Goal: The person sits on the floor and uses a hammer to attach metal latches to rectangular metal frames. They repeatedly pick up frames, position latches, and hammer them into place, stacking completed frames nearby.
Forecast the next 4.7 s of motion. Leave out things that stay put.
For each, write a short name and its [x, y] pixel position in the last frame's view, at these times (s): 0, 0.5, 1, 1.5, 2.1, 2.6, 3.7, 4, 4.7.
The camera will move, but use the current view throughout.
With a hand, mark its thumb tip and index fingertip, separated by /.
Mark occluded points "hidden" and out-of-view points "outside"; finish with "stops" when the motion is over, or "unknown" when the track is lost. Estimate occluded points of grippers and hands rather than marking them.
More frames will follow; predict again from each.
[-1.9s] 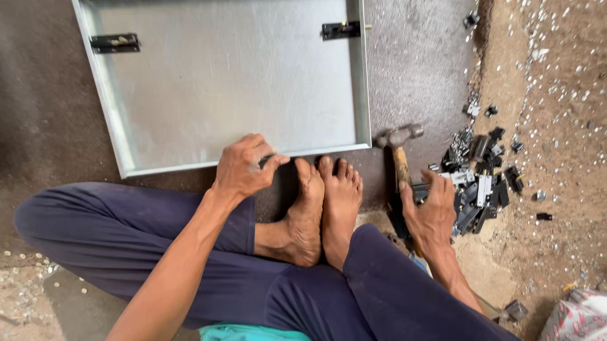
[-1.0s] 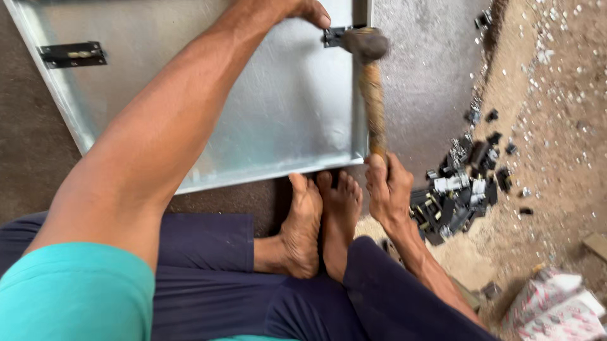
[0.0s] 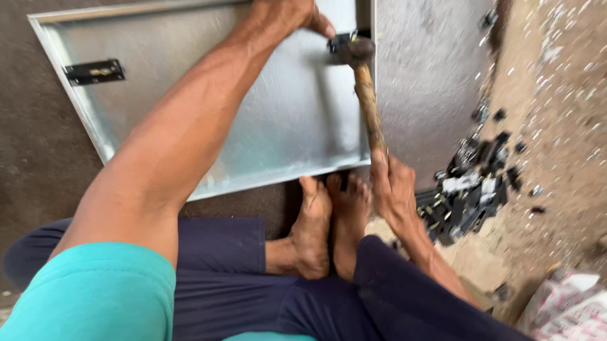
wooden-handled ball-peen hammer: [368, 109] [417, 84] [559, 135] [420, 135] [399, 146] stops
rectangular sheet-metal frame: [223, 95] [233, 93] [231, 101] [213, 106] [211, 129] outside hidden hidden hidden
rectangular sheet-metal frame: hidden hidden hidden hidden hidden hidden outside outside [194, 87]
small pointed metal pin: hidden hidden hidden hidden hidden hidden outside [219, 192] [222, 158]
left hand: [332, 30]/[318, 5] [339, 32]/outside [333, 43]/outside [342, 51]/[314, 13] [239, 181]/[252, 181] outside outside [240, 156]/[239, 164] [257, 157]/[239, 155]
right hand: [383, 152]/[378, 171] [408, 160]/[395, 175] [498, 169]/[453, 166] [422, 175]/[419, 192] [314, 200]/[314, 185] [148, 169]/[124, 161] outside [271, 124]/[254, 101] [458, 182]/[481, 174]

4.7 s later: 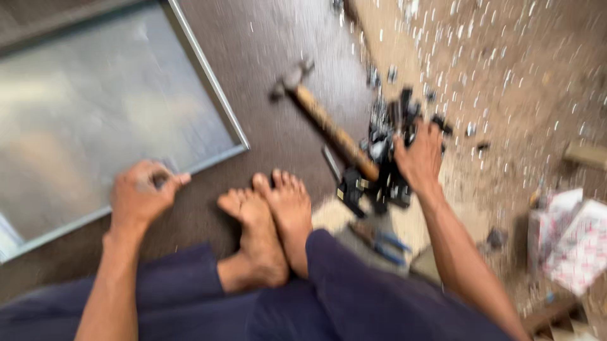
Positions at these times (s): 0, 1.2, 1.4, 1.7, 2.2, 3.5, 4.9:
wooden-handled ball-peen hammer: [327, 126] [327, 126] [327, 126] [327, 126] [327, 126] [282, 116] [382, 88]
rectangular sheet-metal frame: [100, 123] [80, 130] [80, 130] [84, 132] [107, 132] [111, 116] [111, 116]
black slide-bolt latch: hidden [205, 121] [203, 120] [203, 117] [217, 110] [221, 106] [219, 114]
slim steel rod punch: [332, 164] [332, 164] hidden hidden hidden hidden [226, 91]
small pointed metal pin: [155, 180] [185, 136] [183, 137] [186, 133] [205, 125] [222, 114] [211, 115]
left hand: [190, 170]/[172, 173] [205, 128]/[204, 110] [205, 123]/[207, 116] [209, 125]/[205, 116] [223, 119]/[219, 111] [227, 107]/[222, 109] [232, 96]/[232, 81]
right hand: [400, 133]/[419, 118] [343, 109]/[339, 107] [270, 115]/[265, 108] [233, 101]/[230, 88] [239, 113]/[246, 108] [295, 153]/[305, 167] [364, 164]/[350, 171]

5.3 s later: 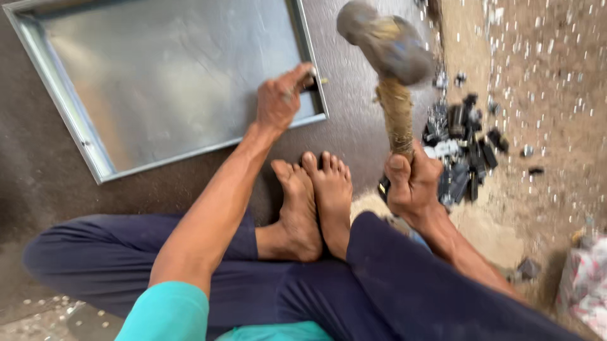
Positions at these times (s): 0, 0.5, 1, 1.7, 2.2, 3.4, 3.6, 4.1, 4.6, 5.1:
wooden-handled ball-peen hammer: [396, 114] [447, 147] [461, 153] [510, 160] [430, 161] [510, 157] [382, 145] [405, 168] [405, 168] [374, 149]
rectangular sheet-metal frame: [175, 76] [175, 76] [175, 76] [175, 76] [175, 76] [175, 76] [175, 76] [175, 76] [175, 76] [189, 80]
black slide-bolt latch: [309, 85] [309, 85] [309, 85] [309, 85] [309, 85] [309, 85] [309, 85] [315, 87] [303, 69] [303, 69]
slim steel rod punch: [311, 75] [319, 124] [364, 187] stops
thick dark metal cylinder: [456, 118] hidden hidden [461, 114] [329, 43] [317, 75] [308, 74] [354, 138] stops
small pointed metal pin: [287, 97] hidden hidden hidden hidden hidden hidden [276, 98] [257, 138] [272, 113]
left hand: [306, 78]/[311, 67] [366, 145]/[370, 141] [395, 234]/[397, 229] [447, 128]/[455, 126] [337, 61]/[338, 45] [303, 77]/[318, 66] [306, 80]/[313, 62] [300, 100]/[295, 89] [281, 139]/[268, 130] [290, 118]/[273, 111]
right hand: [383, 151]/[386, 162] [444, 180]/[435, 198] [462, 188]/[453, 208] [500, 195]/[476, 205] [429, 198]/[418, 206] [417, 177]/[406, 163] [387, 186]/[388, 183] [446, 120]/[450, 114] [414, 130]/[418, 121] [347, 125]/[357, 104]

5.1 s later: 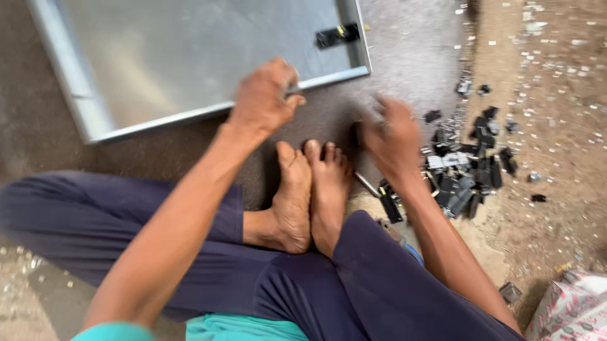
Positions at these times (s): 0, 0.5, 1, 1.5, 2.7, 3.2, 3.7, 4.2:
wooden-handled ball-peen hammer: [389, 147] [415, 156] [358, 112] [395, 107] [465, 121] [540, 107] [412, 116] [478, 88]
rectangular sheet-metal frame: [204, 38] [207, 50] [201, 50] [202, 50] [188, 35] stops
slim steel rod punch: [366, 184] [366, 184] [366, 184] [366, 184] [385, 179] [345, 43] [336, 54] outside
small pointed metal pin: [289, 90] [291, 103] [294, 103] [294, 107] hidden [311, 60] [303, 73] hidden
left hand: [308, 99]/[291, 87] [308, 109]/[297, 98] [307, 106]/[299, 99] [308, 108]/[301, 98] [374, 173]/[383, 169] [339, 50]/[345, 44] [331, 58]/[339, 50] [331, 47]/[308, 11]
right hand: [366, 117]/[381, 96] [421, 197]/[427, 190] [372, 156]/[369, 174] [387, 159]/[381, 176] [448, 177]/[428, 194] [481, 189]/[447, 190] [402, 170]/[392, 183] [430, 162]/[412, 175]

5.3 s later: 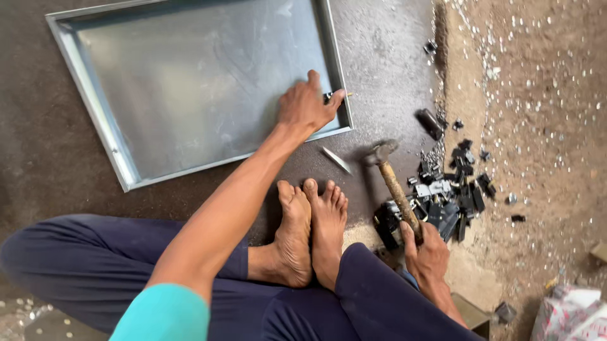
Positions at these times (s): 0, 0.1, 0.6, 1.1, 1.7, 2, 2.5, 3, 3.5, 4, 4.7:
wooden-handled ball-peen hammer: [396, 189] [398, 189] [399, 200] [399, 200] [399, 200] [399, 200] [399, 200] [399, 200] [399, 200] [399, 200] [378, 125]
rectangular sheet-metal frame: [204, 87] [204, 87] [260, 82] [189, 109] [196, 97] [191, 90] [191, 90] [191, 90] [194, 70] [192, 77] [192, 77]
black slide-bolt latch: [331, 97] [337, 97] [245, 79] [71, 43] stops
black slide-bolt latch: hidden hidden hidden hidden [454, 188] [440, 195] [310, 108] [310, 31] outside outside [291, 22]
small pointed metal pin: hidden hidden hidden hidden hidden hidden [251, 122] [258, 61] [268, 58] stops
left hand: [339, 97]/[313, 83] [331, 92]/[310, 75] [310, 105]/[292, 78] [225, 191]/[221, 171] [303, 172]/[298, 161] [403, 205]/[416, 183] [265, 113]/[270, 82] [284, 54]/[288, 43] [295, 60]/[291, 44] stops
right hand: [405, 225]/[415, 226] [407, 220]/[420, 213] [322, 168]/[337, 141] [281, 188]/[270, 174] [430, 189]/[455, 184] [430, 197]/[432, 193] [413, 151]/[415, 147] [354, 70]/[352, 63] [309, 63]/[318, 63] [346, 115]/[356, 103] [374, 158]/[381, 166]

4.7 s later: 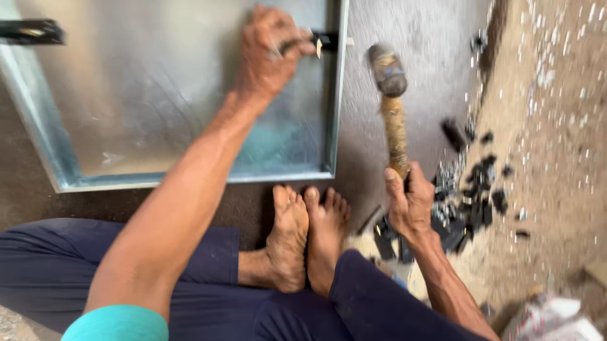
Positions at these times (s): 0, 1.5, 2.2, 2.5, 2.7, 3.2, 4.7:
wooden-handled ball-peen hammer: [395, 128] [449, 136] [584, 141] [396, 65] [403, 72] [386, 196] [597, 142]
black slide-bolt latch: [321, 42] [357, 44] stops
slim steel rod punch: [370, 220] [345, 71] [347, 10] [339, 9] [351, 14] hidden [392, 143]
thick dark metal cylinder: [454, 134] [454, 134] [454, 134] [454, 134] [454, 134] [430, 124] [345, 2]
small pointed metal pin: [280, 50] hidden [309, 32] [303, 37] hidden hidden hidden
left hand: [314, 46]/[308, 34] [338, 77]/[347, 69] [344, 18]/[348, 5] [341, 18]/[346, 1] [343, 16]/[348, 5] [424, 108]/[442, 104] [328, 3]/outside
right hand: [389, 170]/[394, 176] [437, 182]/[424, 200] [542, 146]/[496, 146] [409, 124]/[406, 148] [414, 126]/[412, 154] [386, 227]/[378, 244] [462, 122]/[438, 118]

